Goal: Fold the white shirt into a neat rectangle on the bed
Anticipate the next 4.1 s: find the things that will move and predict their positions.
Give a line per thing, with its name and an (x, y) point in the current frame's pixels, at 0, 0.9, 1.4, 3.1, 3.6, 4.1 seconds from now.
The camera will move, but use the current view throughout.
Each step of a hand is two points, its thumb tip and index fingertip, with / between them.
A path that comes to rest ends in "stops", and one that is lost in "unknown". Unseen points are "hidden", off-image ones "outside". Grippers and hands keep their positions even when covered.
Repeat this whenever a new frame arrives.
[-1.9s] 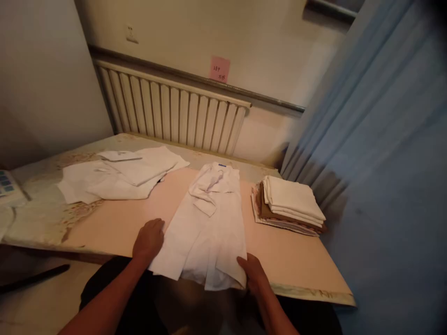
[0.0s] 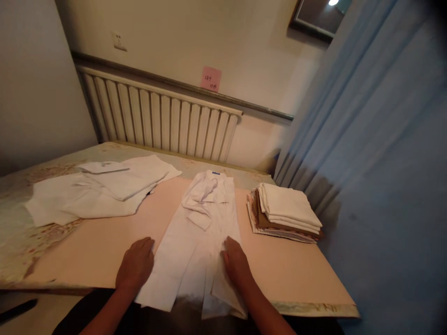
white long-sleeved shirt: (201, 236) (201, 235) (200, 236) (209, 223) stops
left hand: (148, 250)/(153, 242) (149, 250)/(153, 241) (150, 250)/(154, 241) (222, 224)/(221, 225) (218, 223)/(218, 223) (220, 229)/(220, 226)
right hand: (226, 253)/(224, 242) (225, 231)/(221, 225) (227, 232)/(223, 225) (256, 244)/(251, 236) stops

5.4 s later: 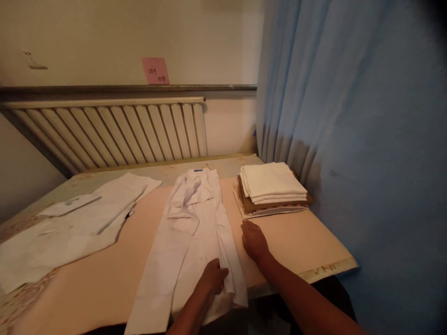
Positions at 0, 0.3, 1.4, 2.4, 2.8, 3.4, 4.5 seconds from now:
white long-sleeved shirt: (192, 239) (193, 238) (195, 235) (200, 218) (201, 221) (202, 225) (194, 226)
left hand: (226, 272)/(228, 271) (217, 272)/(218, 273) (235, 280)/(232, 284) (210, 197)/(212, 197) (206, 200)/(207, 200) (199, 218)/(199, 210) (146, 200)/(143, 200)

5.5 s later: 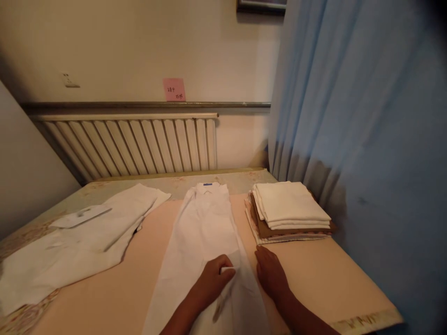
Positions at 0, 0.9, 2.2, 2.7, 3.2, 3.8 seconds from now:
white long-sleeved shirt: (206, 249) (207, 254) (207, 258) hidden hidden (199, 257)
left hand: (231, 270)/(230, 274) (251, 304)/(248, 277) (173, 285)/(177, 291) unknown

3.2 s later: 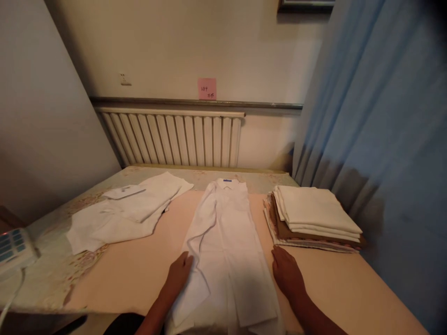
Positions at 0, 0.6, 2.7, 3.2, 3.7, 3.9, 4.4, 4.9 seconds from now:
white long-sleeved shirt: hidden (218, 242) (208, 247) (218, 246) (220, 245) (214, 245) stops
right hand: (278, 261)/(271, 251) (277, 260)/(271, 251) (244, 210)/(249, 202) (266, 205)/(266, 199) (265, 200)/(263, 198) (224, 226)/(225, 226) (198, 245)/(201, 246) (203, 257)/(209, 260)

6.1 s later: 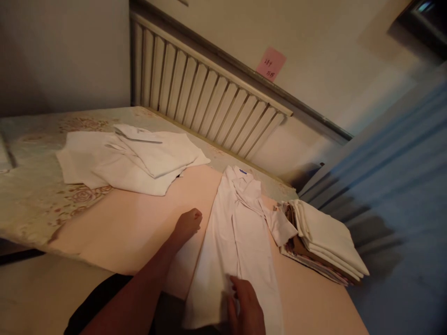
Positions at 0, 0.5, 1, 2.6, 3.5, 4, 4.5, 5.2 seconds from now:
white long-sleeved shirt: (236, 240) (238, 238) (237, 236) hidden (234, 224) hidden hidden (237, 223)
right hand: (230, 295)/(228, 278) (194, 297)/(194, 290) (208, 266)/(205, 267) unknown

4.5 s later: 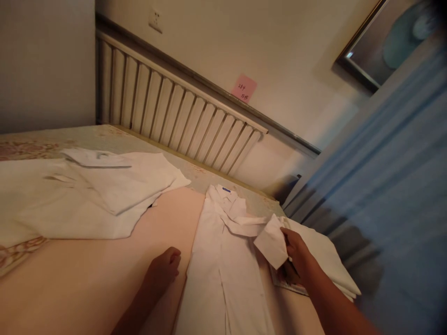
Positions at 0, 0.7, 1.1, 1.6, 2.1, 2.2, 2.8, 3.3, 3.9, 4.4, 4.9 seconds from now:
white long-sleeved shirt: hidden (224, 259) (222, 253) (221, 247) (223, 249) (223, 249) (223, 250) (224, 253) (222, 267) (220, 273) (218, 274)

